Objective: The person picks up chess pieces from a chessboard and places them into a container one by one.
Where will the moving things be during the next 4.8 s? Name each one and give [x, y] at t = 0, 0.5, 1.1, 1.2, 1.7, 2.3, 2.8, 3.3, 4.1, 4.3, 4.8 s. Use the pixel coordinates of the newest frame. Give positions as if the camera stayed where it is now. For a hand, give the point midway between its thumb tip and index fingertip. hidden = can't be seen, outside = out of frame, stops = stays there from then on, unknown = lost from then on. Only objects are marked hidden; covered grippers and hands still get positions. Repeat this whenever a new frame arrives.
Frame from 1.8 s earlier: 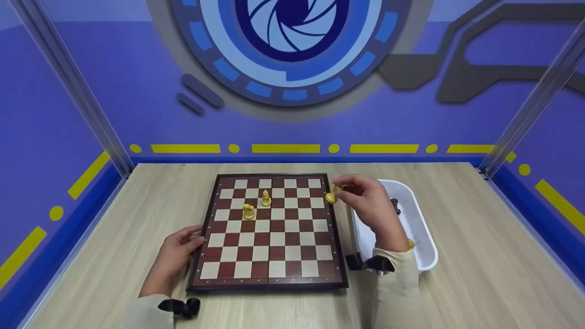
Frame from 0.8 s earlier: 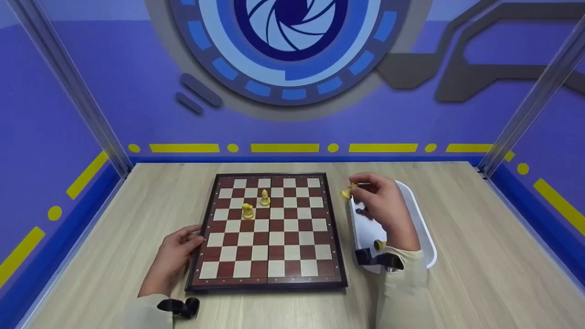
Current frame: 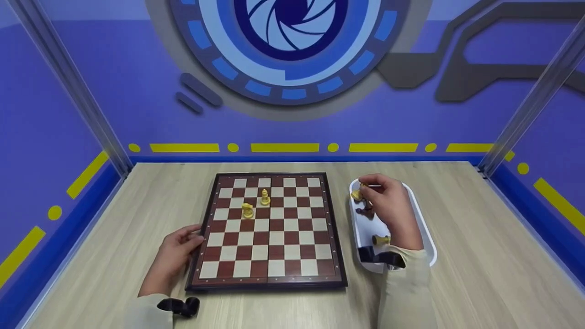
cream chess piece with round base: [357, 195] [365, 196] [367, 228] stops
right hand: [363, 188] [371, 189] [372, 189] [370, 189] [357, 190] [342, 186] [325, 189] [309, 195] [291, 203] [284, 206] [271, 207]

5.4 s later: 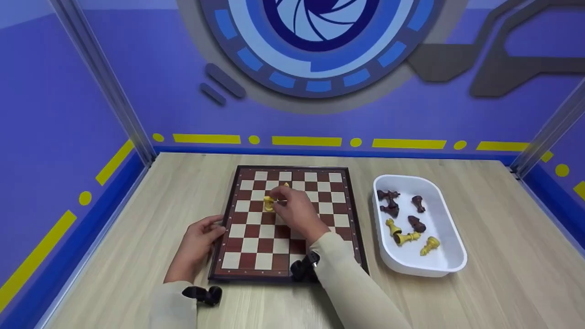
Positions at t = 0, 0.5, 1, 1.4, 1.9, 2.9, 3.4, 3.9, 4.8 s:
cream chess knight: [269, 204] [267, 204] [268, 201] [273, 201] [281, 205] [308, 199] [325, 196] [345, 192] [373, 188]
right hand: [275, 202] [269, 202] [271, 198] [274, 198] [283, 204] [310, 197] [326, 195] [347, 190] [375, 186]

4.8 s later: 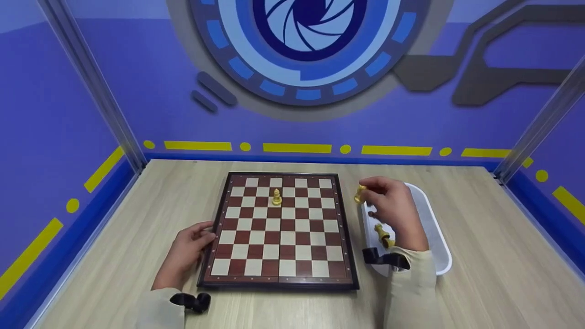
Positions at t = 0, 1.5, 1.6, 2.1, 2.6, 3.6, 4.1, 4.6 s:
cream chess knight: [360, 194] [382, 221] stops
right hand: [363, 192] [381, 189] [379, 189] [368, 190] [356, 191] [338, 192] [326, 195] [310, 198]

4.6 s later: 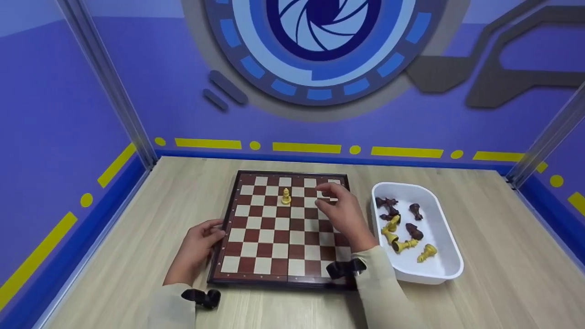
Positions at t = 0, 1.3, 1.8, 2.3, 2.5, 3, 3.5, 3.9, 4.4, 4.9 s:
cream chess bishop: [286, 196] [285, 197] [285, 198] [286, 194] [289, 195] [305, 195] [317, 196] [323, 198] [335, 201] [347, 204]
right hand: [319, 198] [290, 192] [286, 195] [288, 190] [290, 191] [306, 191] [318, 193] [326, 195] [336, 199] [349, 202]

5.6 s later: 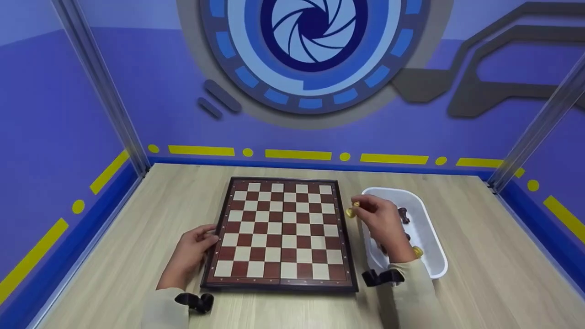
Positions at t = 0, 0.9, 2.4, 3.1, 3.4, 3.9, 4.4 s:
cream chess bishop: [352, 210] [363, 213] [374, 220] [374, 232] stops
right hand: [355, 207] [365, 210] [378, 216] [375, 226] stops

